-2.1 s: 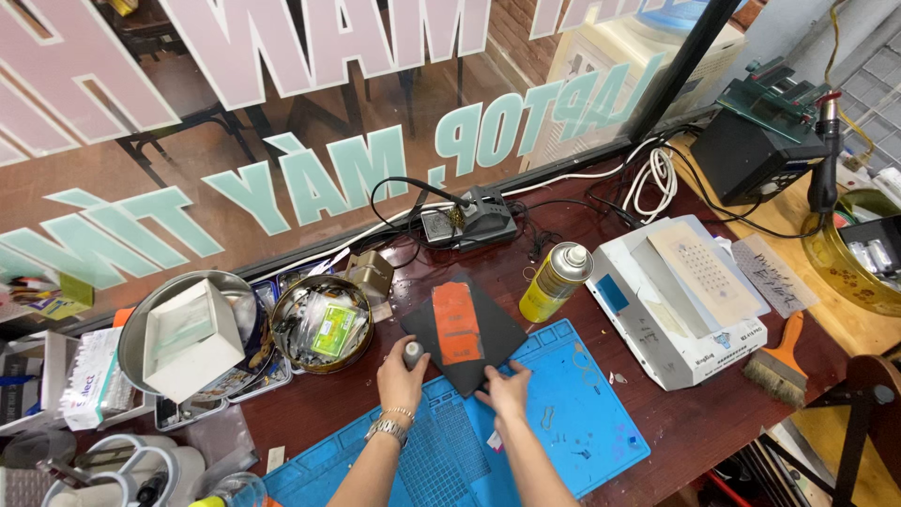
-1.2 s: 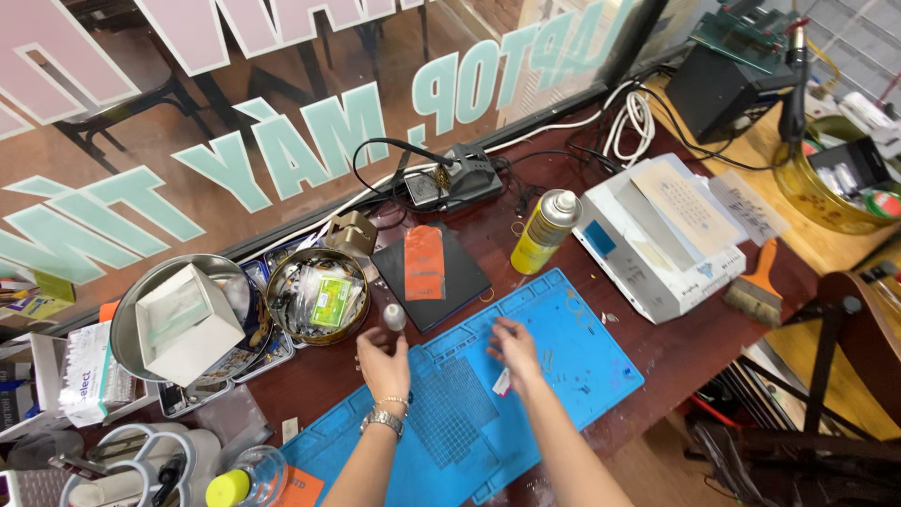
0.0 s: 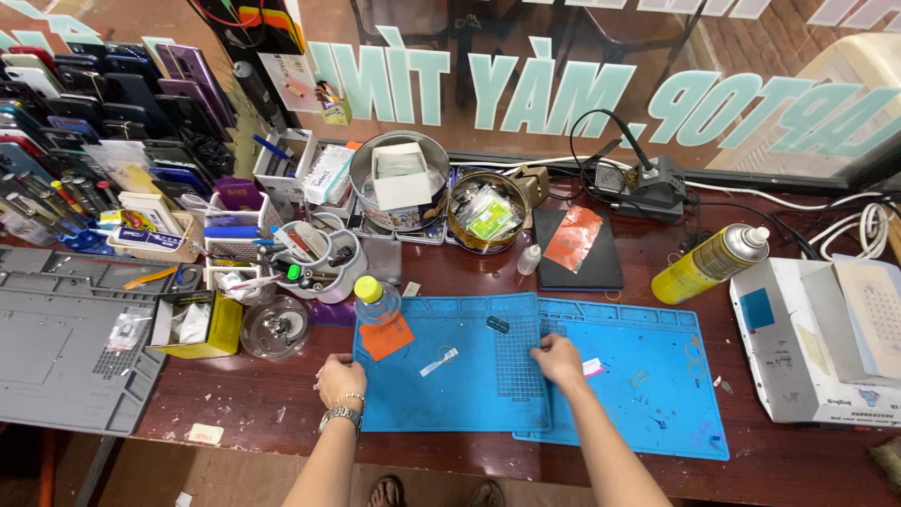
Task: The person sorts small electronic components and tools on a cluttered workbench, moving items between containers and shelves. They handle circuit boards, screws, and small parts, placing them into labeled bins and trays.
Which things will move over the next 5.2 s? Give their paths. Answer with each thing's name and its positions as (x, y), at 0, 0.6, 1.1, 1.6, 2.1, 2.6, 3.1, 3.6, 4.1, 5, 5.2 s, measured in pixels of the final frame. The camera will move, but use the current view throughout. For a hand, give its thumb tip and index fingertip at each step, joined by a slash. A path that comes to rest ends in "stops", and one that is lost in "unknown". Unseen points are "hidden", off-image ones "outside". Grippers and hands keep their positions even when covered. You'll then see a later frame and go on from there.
blue silicone mat with grid: (450, 363) (485, 376) stops
clear bottle with yellow cap: (374, 300) (366, 310) (412, 286) (449, 248) (442, 259) stops
orange sheet: (386, 335) (386, 335) (386, 335) (386, 335) (386, 335) (389, 349) (395, 376) (396, 307) (419, 249) (473, 356) (542, 383)
clear plastic pouches with black label: (380, 259) (380, 259) (380, 259) (380, 259) (440, 299) (441, 358) (396, 379) (392, 308) (418, 250) (472, 362) (546, 390)
left hand: (354, 364)/(349, 360) (373, 337)/(370, 324) (400, 310)/(396, 300) (409, 304)/(406, 304) (415, 342)/(411, 331) (399, 348)/(394, 331) (401, 363)/(413, 367) (371, 329)/(375, 326) (400, 308)/(403, 312) (466, 353)/(471, 351) (521, 379)/(526, 373)
right hand: (533, 350)/(541, 346) (387, 329)/(413, 286) (419, 315)/(453, 282) (448, 277)/(477, 245) (461, 320)/(464, 313) (471, 367)/(472, 356) (429, 374)/(443, 362) (431, 323)/(445, 301) (440, 284)/(440, 269) (534, 360)/(536, 353) (626, 384)/(631, 382)

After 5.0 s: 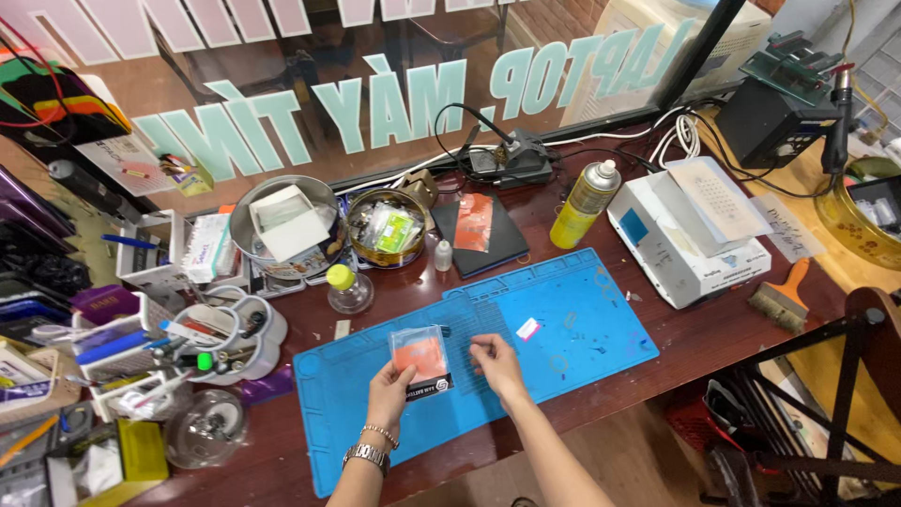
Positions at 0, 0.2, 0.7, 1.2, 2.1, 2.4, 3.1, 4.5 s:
orange sheet: (420, 358) (475, 360) (479, 358) (340, 406) outside outside outside hidden
clear plastic pouches with black label: (421, 362) (485, 362) (495, 363) (348, 425) outside outside outside hidden
yellow box with white wipes: (106, 468) (106, 468) (106, 468) (106, 468) (106, 468) (106, 468) (106, 468) (164, 446)
left hand: (414, 366)/(418, 363) (471, 369)/(474, 362) (478, 374)/(471, 370) (345, 439)/(342, 435) outside outside outside (118, 497)/(119, 487)
right hand: (476, 346)/(476, 340) (557, 335)/(560, 332) (503, 364)/(499, 360) (366, 414)/(358, 407) outside outside outside (222, 457)/(243, 447)

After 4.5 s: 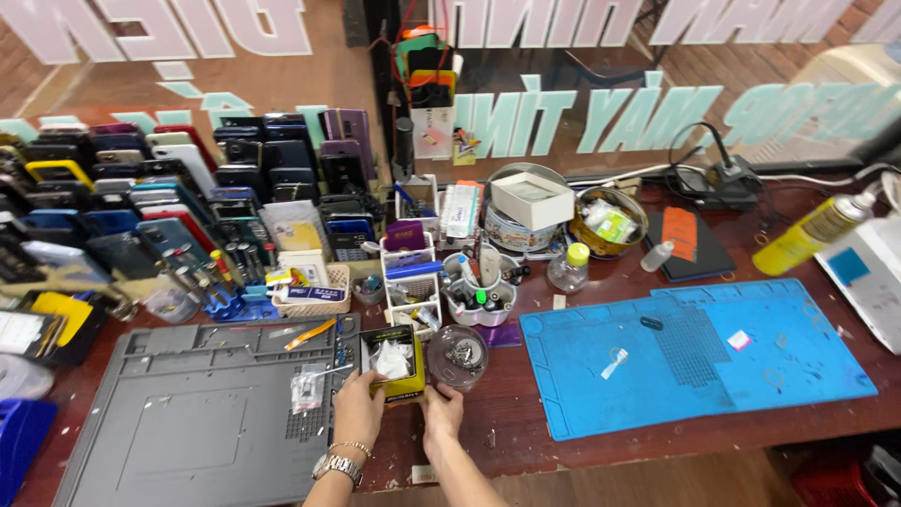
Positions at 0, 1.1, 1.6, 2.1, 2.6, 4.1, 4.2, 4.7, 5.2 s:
clear bottle with yellow cap: (570, 268) (570, 268) (570, 268) (570, 268) (565, 233) (535, 268) stops
yellow box with white wipes: (393, 363) (393, 340) stops
clear round dish of small parts: (458, 355) (452, 343) (479, 310) stops
blue-handled cutting pliers: (408, 199) (408, 199) (408, 199) (408, 199) (408, 199) (408, 199) (408, 199) (419, 193) (431, 198)
left hand: (382, 388)/(381, 381) (459, 346)/(460, 341) (534, 318)/(530, 314) (532, 289)/(527, 286) (552, 264)/(530, 251) (538, 214)/(538, 213) (503, 205)/(501, 205) (409, 174)/(400, 171) (420, 174)/(413, 174)
right hand: (428, 387)/(438, 384) (507, 350)/(504, 343) (548, 316)/(553, 310) (553, 265)/(560, 263) (551, 255)/(569, 229) (550, 237)/(546, 242) (532, 226)/(530, 235) (446, 204)/(443, 193) (450, 192)/(448, 192)

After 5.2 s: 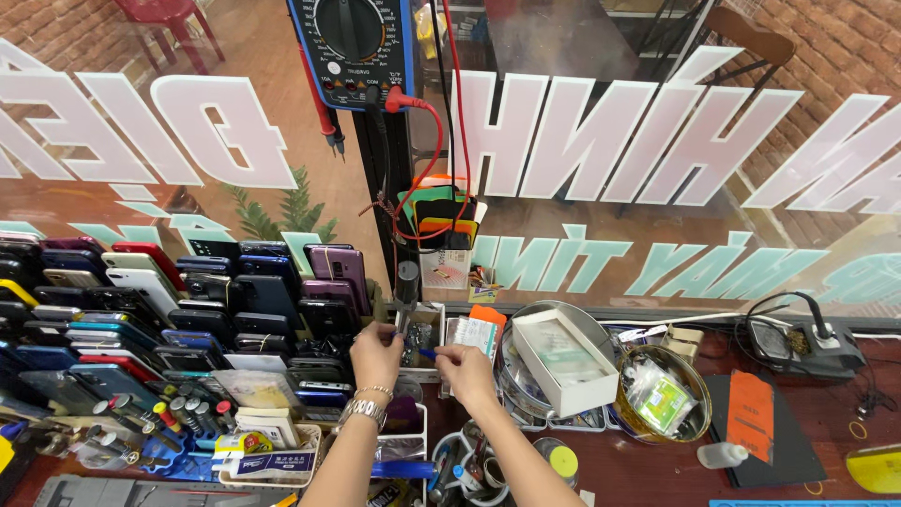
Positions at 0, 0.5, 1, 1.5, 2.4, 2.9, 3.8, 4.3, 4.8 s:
blue-handled cutting pliers: (420, 346) (457, 415) outside outside outside (509, 505) (506, 480) (539, 471) (534, 484)
left hand: (399, 335)/(392, 330) (404, 431)/(401, 413) outside/(498, 497) outside (441, 487)/(446, 470) (421, 488)/(428, 471) (441, 463)/(439, 443) (502, 434)/(505, 421) (463, 394)/(477, 387)
right hand: (440, 359)/(438, 354) (481, 425)/(470, 410) outside/(539, 500) outside/(557, 494) (524, 482)/(527, 467) (521, 477)/(511, 466) (514, 466)/(514, 451) (530, 470)/(536, 451) (536, 451)/(527, 435)

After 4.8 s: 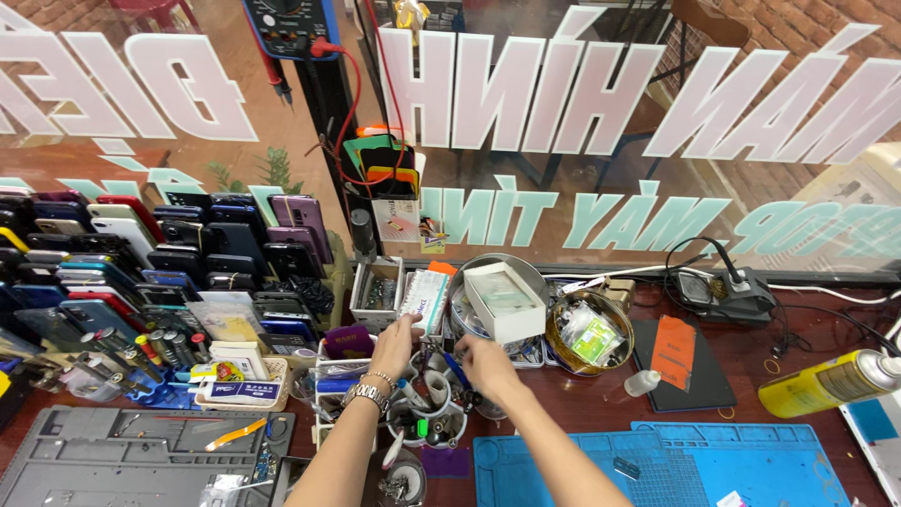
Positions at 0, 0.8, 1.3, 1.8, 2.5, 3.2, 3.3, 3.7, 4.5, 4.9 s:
small white box of components: (377, 290) (381, 291) (378, 282) (363, 281) (361, 274) (377, 272) (377, 270) (373, 279) (373, 272) (383, 262)
left hand: (404, 317)/(420, 317) (364, 296)/(363, 300) (367, 289)/(361, 295) (361, 266)/(355, 265) (342, 274)/(349, 269) (370, 269)/(371, 247) (369, 270)/(370, 248) (359, 276)/(360, 255) (355, 273)/(359, 254) (360, 264)/(365, 243)
right hand: (465, 359)/(459, 349) (407, 295)/(409, 298) (397, 301)/(412, 299) (382, 282)/(394, 273) (385, 286)/(382, 280) (396, 296)/(397, 282) (396, 296)/(396, 282) (397, 298)/(395, 286) (389, 302)/(416, 264) (403, 281)/(426, 254)

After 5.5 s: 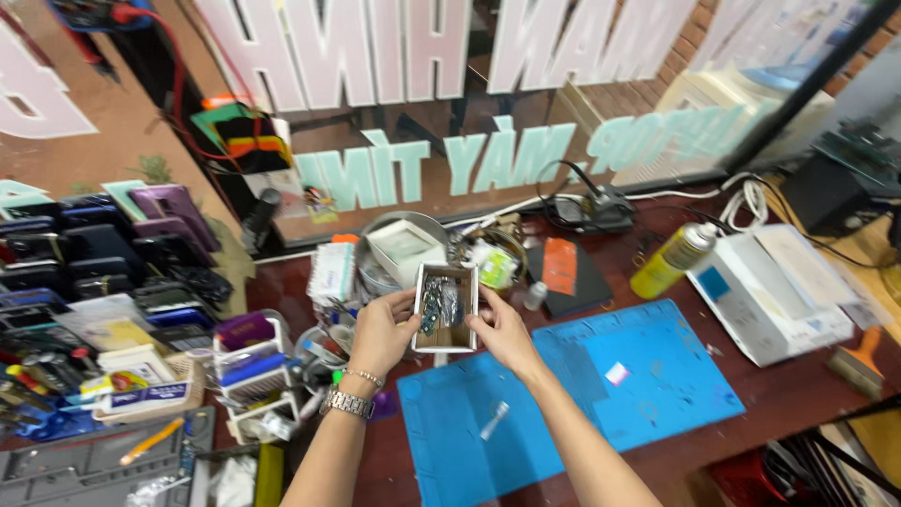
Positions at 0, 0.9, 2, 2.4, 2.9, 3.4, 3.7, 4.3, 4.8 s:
small white box of components: (445, 308) (505, 393) (529, 409) stops
small clear bag of parts: (448, 299) hidden (508, 381) (516, 377) (547, 345) (525, 350) (514, 344) (493, 340) (481, 339)
left hand: (419, 319)/(416, 292) (471, 400)/(463, 384) (494, 375)/(493, 366) (493, 360)/(498, 367) (500, 363)/(504, 367) (498, 351)/(515, 369) (496, 355)/(500, 355) (472, 347)/(479, 341) (460, 345)/(468, 339)
right hand: (470, 320)/(480, 283) (484, 396)/(482, 383) (509, 365)/(506, 356) (522, 359)/(513, 336) (567, 334)/(554, 322) (549, 348)/(542, 341) (546, 334)/(533, 318) (521, 340)/(513, 337) (505, 330)/(498, 325)

